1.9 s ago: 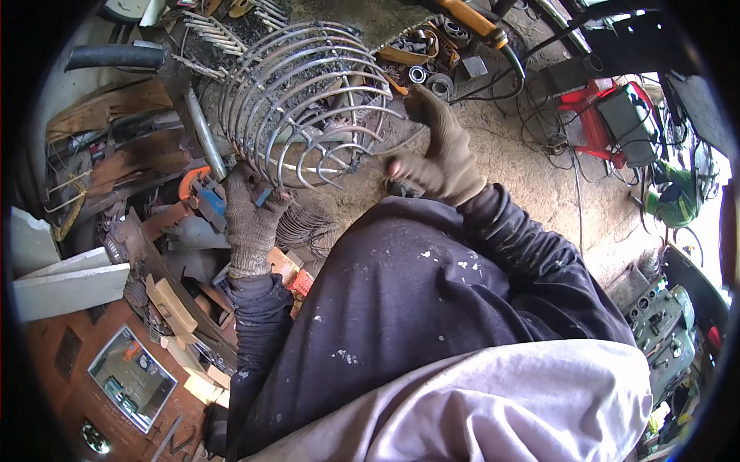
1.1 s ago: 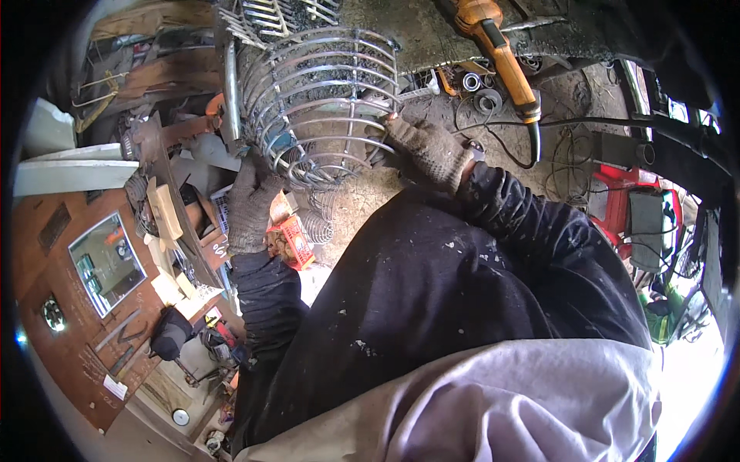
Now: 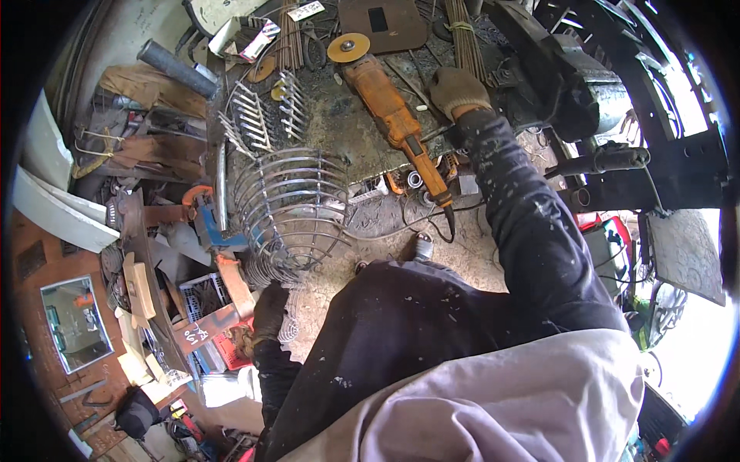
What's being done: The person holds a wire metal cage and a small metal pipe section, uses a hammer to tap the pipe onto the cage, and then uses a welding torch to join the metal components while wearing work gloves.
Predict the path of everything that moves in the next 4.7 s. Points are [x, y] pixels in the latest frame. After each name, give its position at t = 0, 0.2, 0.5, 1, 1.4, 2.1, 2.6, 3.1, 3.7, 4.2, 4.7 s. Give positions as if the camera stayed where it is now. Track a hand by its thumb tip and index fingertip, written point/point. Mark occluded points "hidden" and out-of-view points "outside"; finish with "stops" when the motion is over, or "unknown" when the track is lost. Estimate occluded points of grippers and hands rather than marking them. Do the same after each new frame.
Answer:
thin straight metal rod: hidden hidden hidden [439, 30] outside [307, 231] [287, 264] [285, 257] [293, 249] stops
left hand: [284, 292]/[280, 284] [304, 310]/[298, 303] [317, 322]/[314, 323] [323, 322]/[323, 321] [308, 316]/[302, 311] [299, 323]/[285, 295] [266, 356]/[257, 323] [258, 344]/[255, 313] [283, 333]/[272, 306] [289, 331]/[278, 307] [279, 325]/[272, 299]
right hand: [436, 80]/[443, 76] [432, 76]/[440, 74] [425, 73]/[433, 68] [443, 59]/[453, 53] [465, 16]/[467, 10] [315, 269]/[311, 271] [348, 233]/[355, 205] [342, 231]/[350, 197] stops

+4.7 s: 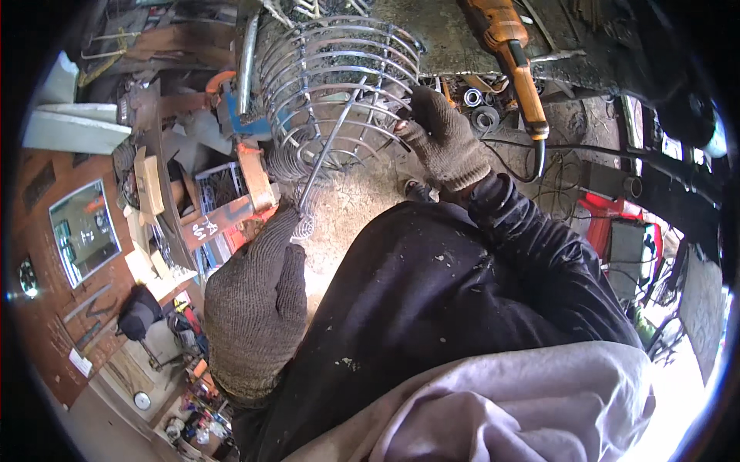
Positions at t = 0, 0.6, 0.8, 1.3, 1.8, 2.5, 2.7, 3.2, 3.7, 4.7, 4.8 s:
thin straight metal rod: [332, 140] [320, 160] [317, 168] [322, 159] [319, 161] [315, 166] [322, 151] [320, 186] [323, 162] stops
welding torch (electrode holder): [684, 177] [684, 177] [684, 177] [684, 177] [684, 177] [684, 177] [684, 177] [684, 177] [709, 191] [539, 128] [534, 128]
left hand: [293, 254]/[288, 217] [278, 287]/[276, 238] [281, 295]/[276, 251] [300, 281]/[287, 242] [305, 282]/[294, 243] [298, 283]/[284, 247] [297, 276]/[289, 238] [294, 274]/[287, 239] [301, 272]/[292, 242] stops
right hand: [395, 128]/[409, 93] [396, 128]/[408, 93] [392, 134]/[405, 99] [393, 133]/[406, 95] [393, 131]/[406, 94] [564, 195]/[554, 151] [662, 198]/[673, 188] [669, 144]/[674, 164] [684, 160]/[686, 168] [553, 183]/[541, 146] [550, 180]/[538, 142]

